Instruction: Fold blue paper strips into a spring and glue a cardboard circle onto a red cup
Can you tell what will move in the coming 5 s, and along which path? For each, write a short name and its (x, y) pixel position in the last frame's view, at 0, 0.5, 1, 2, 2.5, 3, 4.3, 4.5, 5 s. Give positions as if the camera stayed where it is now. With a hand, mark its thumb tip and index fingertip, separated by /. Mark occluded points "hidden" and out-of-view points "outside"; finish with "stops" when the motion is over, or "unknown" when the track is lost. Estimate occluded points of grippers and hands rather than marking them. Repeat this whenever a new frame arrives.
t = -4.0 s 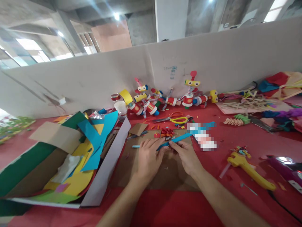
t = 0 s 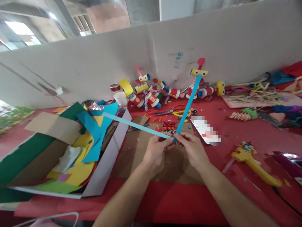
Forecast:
bright blue paper strip: (188, 108) (162, 123) (156, 133) (156, 133) (156, 133) (156, 133) (156, 133) (156, 133) (179, 98)
pale blue paper strip: (138, 126) (122, 124) (129, 122) (164, 134) (165, 133) (165, 132) (106, 137) (99, 135) (90, 140)
yellow hot glue gun: (252, 165) (252, 165) (252, 165) (221, 181) (221, 180) (220, 179) (234, 155) (250, 164) (250, 164)
left hand: (175, 138)/(172, 136) (157, 128)/(156, 128) (165, 130)/(166, 130) (189, 157)/(188, 157) (188, 157)/(187, 157) (186, 156)/(187, 157) (152, 124)/(151, 126) (151, 123)/(154, 123) (139, 121)/(143, 122)
right hand: (175, 134)/(174, 134) (176, 142)/(175, 148) (223, 149)/(219, 140) (217, 185)/(212, 182) (215, 183)/(208, 175) (215, 182)/(209, 176) (235, 156)/(226, 142) (178, 145)/(176, 142) (187, 128)/(189, 129)

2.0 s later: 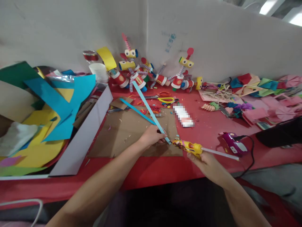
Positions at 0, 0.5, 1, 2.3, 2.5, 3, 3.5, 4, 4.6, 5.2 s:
bright blue paper strip: (140, 113) (140, 113) (140, 113) (140, 113) (140, 113) (168, 80) (177, 86) (173, 91) (173, 90) (169, 86)
pale blue paper strip: (151, 112) (152, 112) (152, 111) (92, 102) (82, 100) (64, 109) (123, 102) (125, 102) (128, 104) (122, 105)
yellow hot glue gun: (193, 149) (193, 149) (192, 149) (201, 134) (210, 140) stops
left hand: (169, 136)/(168, 136) (168, 137)/(168, 136) (166, 136)/(167, 136) (139, 102)/(137, 105) (138, 102)/(140, 103) (125, 98)/(128, 100) (158, 116)/(156, 115) (158, 117)/(156, 116) (160, 120)/(157, 117) (158, 118)/(153, 116)
right hand: (188, 154)/(184, 154) (187, 153)/(182, 149) (187, 152)/(182, 150) (202, 135)/(197, 125) (161, 127)/(158, 125) (170, 111)/(171, 113) (164, 114)/(163, 117) (162, 114)/(163, 117) (162, 114)/(163, 117) (161, 115)/(160, 117)

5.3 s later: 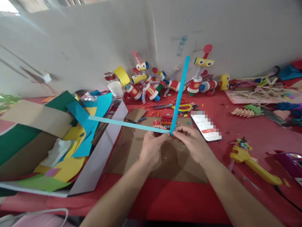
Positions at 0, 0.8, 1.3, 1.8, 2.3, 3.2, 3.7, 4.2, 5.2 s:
bright blue paper strip: (180, 95) (179, 89) (178, 92) (174, 95) (176, 95) (158, 92) (132, 113) (140, 117) (129, 128)
pale blue paper strip: (130, 125) (135, 125) (127, 127) (113, 130) (107, 134) (246, 149) (192, 96) (188, 97) (177, 93)
left hand: (170, 133)/(165, 130) (171, 134)/(166, 130) (171, 134)/(170, 129) (171, 135)/(169, 132) (171, 135)/(169, 132) (171, 133)/(170, 134) (171, 132)/(168, 133) (171, 132)/(171, 135) (171, 133)/(171, 135)
right hand: (173, 131)/(173, 134) (175, 130)/(172, 131) (174, 132)/(173, 132) (173, 133)/(174, 135) (172, 134)/(173, 135) (170, 136)/(167, 132) (173, 132)/(172, 132) (175, 130)/(173, 132) (174, 131)/(172, 129)

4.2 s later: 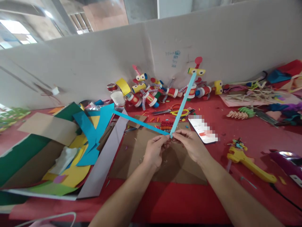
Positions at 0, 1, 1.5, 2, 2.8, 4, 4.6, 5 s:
bright blue paper strip: (142, 124) (132, 134) (136, 135) (137, 135) (127, 136) (212, 128) (207, 120) (198, 116)
pale blue paper strip: (183, 104) (173, 100) (172, 102) (172, 105) (172, 105) (164, 99) (154, 107) (148, 112)

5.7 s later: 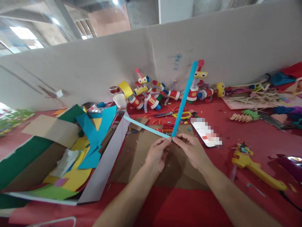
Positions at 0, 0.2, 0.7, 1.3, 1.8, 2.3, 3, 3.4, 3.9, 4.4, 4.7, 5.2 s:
bright blue paper strip: (184, 100) (182, 106) (178, 106) (180, 95) (174, 104) (174, 105) (169, 108) (165, 109) (161, 107) (153, 113) (149, 119) (145, 123)
pale blue paper strip: (146, 127) (145, 129) (141, 135) (140, 135) (140, 135) (139, 135) (119, 151) (236, 181) (238, 134) (208, 119) (204, 117) (191, 112)

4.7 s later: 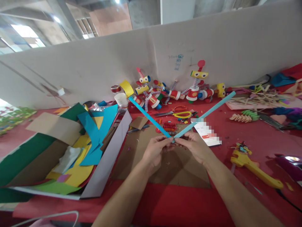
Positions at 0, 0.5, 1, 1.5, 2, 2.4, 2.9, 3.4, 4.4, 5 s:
bright blue paper strip: (150, 118) (146, 122) (137, 136) (139, 136) (139, 135) (140, 135) (135, 136) (126, 146) (231, 137) (211, 123)
pale blue paper strip: (204, 116) (191, 111) (178, 101) (175, 104) (173, 101) (177, 105) (175, 107) (172, 107) (163, 106) (157, 112)

